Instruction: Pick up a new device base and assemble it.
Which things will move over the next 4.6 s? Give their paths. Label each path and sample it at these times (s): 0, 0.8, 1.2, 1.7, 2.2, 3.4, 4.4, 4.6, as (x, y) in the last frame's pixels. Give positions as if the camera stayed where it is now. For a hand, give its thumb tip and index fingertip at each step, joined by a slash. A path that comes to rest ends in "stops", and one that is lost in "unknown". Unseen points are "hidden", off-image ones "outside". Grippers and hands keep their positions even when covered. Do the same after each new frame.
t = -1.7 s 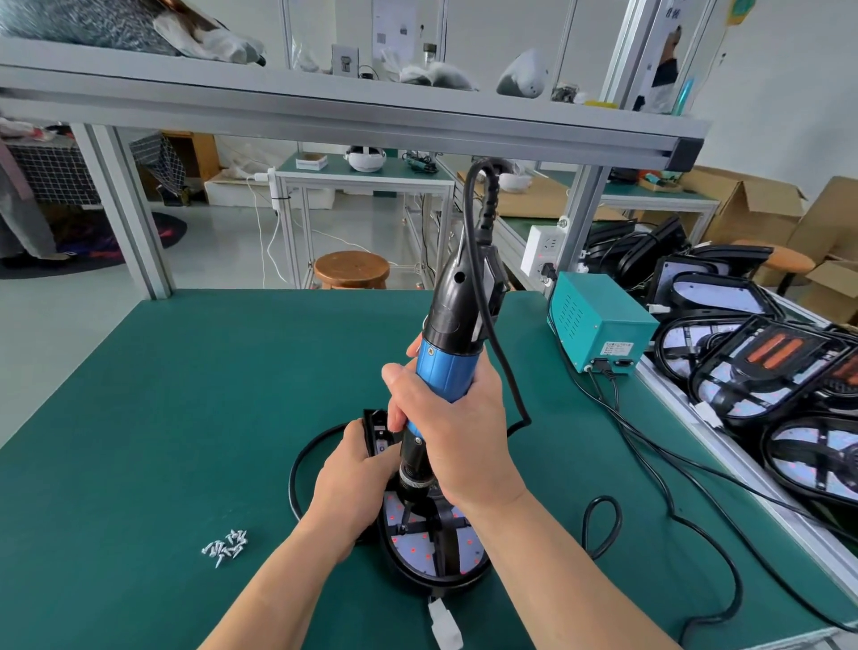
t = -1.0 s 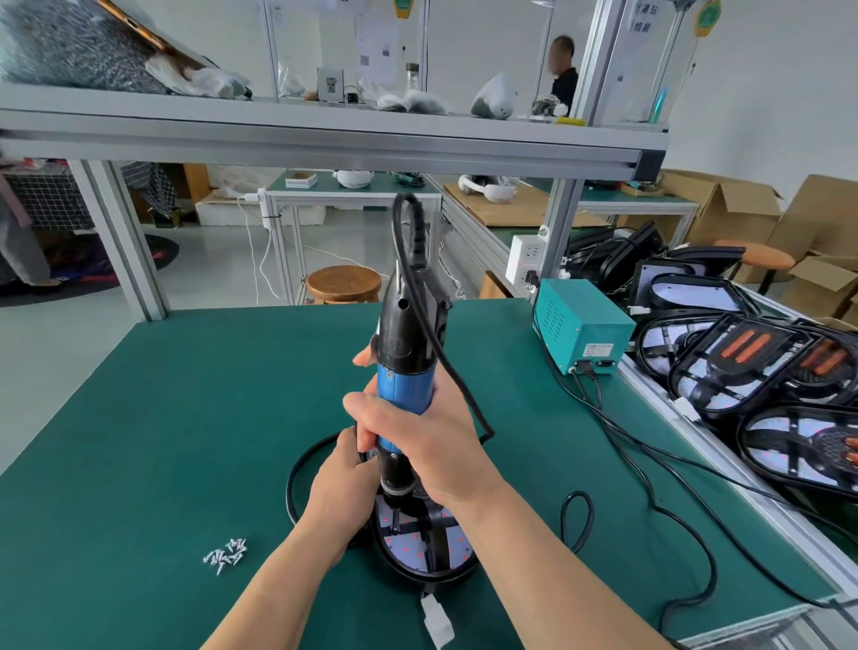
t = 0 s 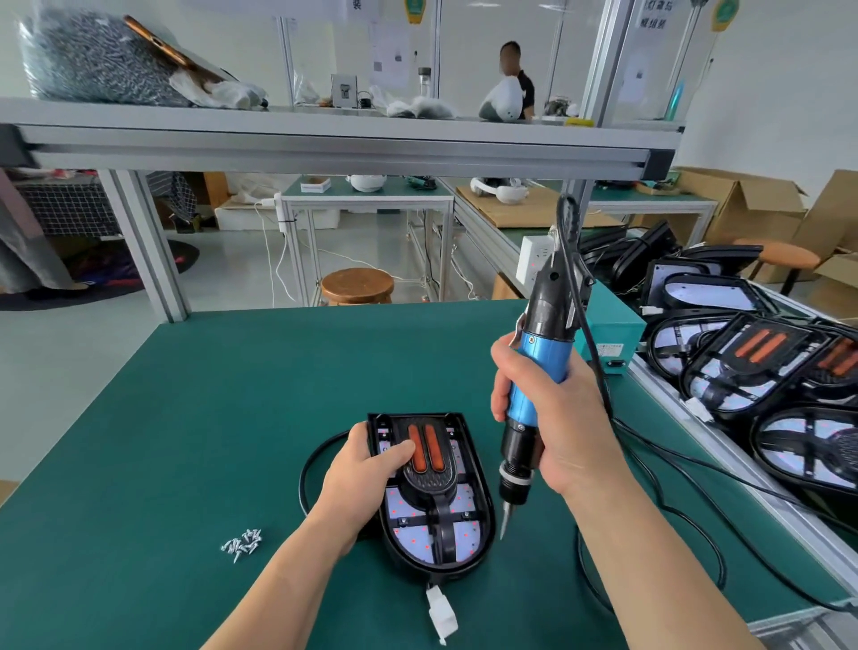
blue and black electric screwdriver: (539, 375) (578, 424) (580, 433) (589, 432) (588, 428) (585, 433) (571, 410) (569, 410)
right hand: (487, 348)/(506, 349) (534, 390)/(552, 402) (545, 423)/(576, 413) (563, 423)/(585, 403) (561, 415)/(586, 400) (573, 446)/(595, 422) (575, 434)/(592, 442) (527, 467)/(550, 465)

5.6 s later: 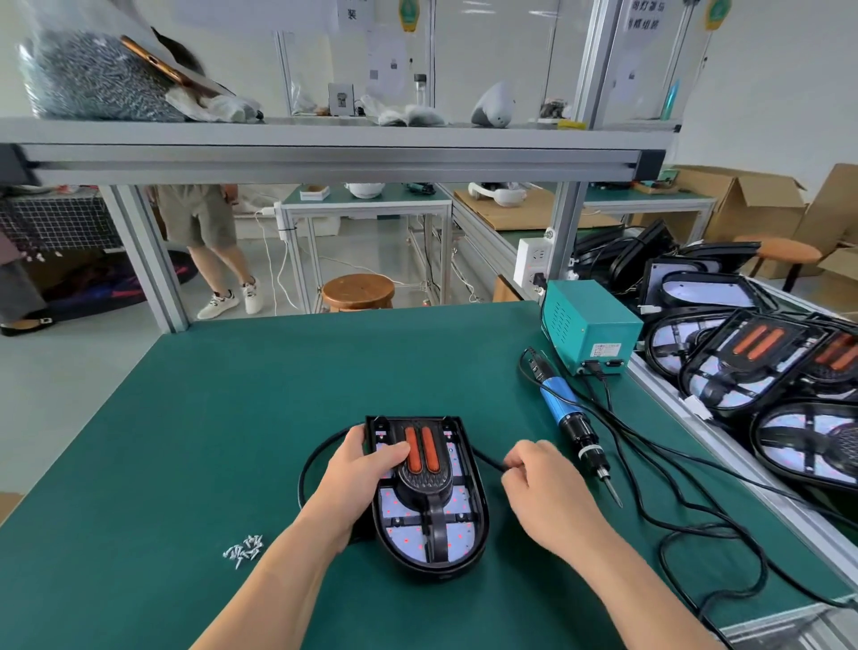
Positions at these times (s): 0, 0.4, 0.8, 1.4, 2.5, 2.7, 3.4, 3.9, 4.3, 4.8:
black device base with orange strips and cable: (426, 493) (427, 487) (433, 485) (435, 475) (410, 456) (407, 453) (418, 445) (431, 435) stops
left hand: (413, 446)/(400, 431) (410, 440)/(407, 430) (327, 435)/(327, 420) (344, 460)/(353, 451) (389, 440)/(384, 434) (379, 438)/(380, 428) (358, 418)/(405, 409) (411, 441)/(433, 423) (434, 450)/(432, 427) (426, 450)/(425, 415)
right hand: (511, 467)/(503, 468) (454, 441)/(478, 470) (464, 444)/(483, 472) (469, 438)/(484, 465) (441, 446)/(441, 434) (435, 447)/(440, 431) (437, 476)/(423, 431) (435, 471)/(417, 431) stops

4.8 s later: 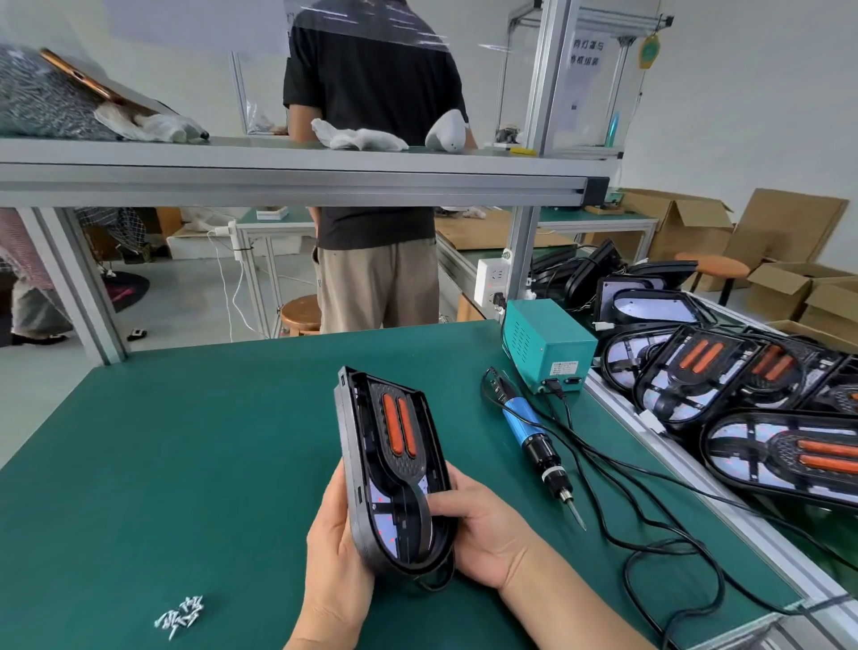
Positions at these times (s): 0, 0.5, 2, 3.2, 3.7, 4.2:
black device base with orange strips and cable: (397, 472) (395, 475) (791, 396) (784, 389) (752, 402) (747, 412)
left hand: (386, 485)/(384, 447) (411, 469)/(429, 458) (395, 512)/(397, 502) (393, 510)/(393, 504) stops
right hand: (402, 507)/(382, 464) (411, 509)/(401, 466) (743, 415)/(810, 435) (754, 420)/(828, 421) (725, 437)/(834, 438) (737, 442)/(845, 437)

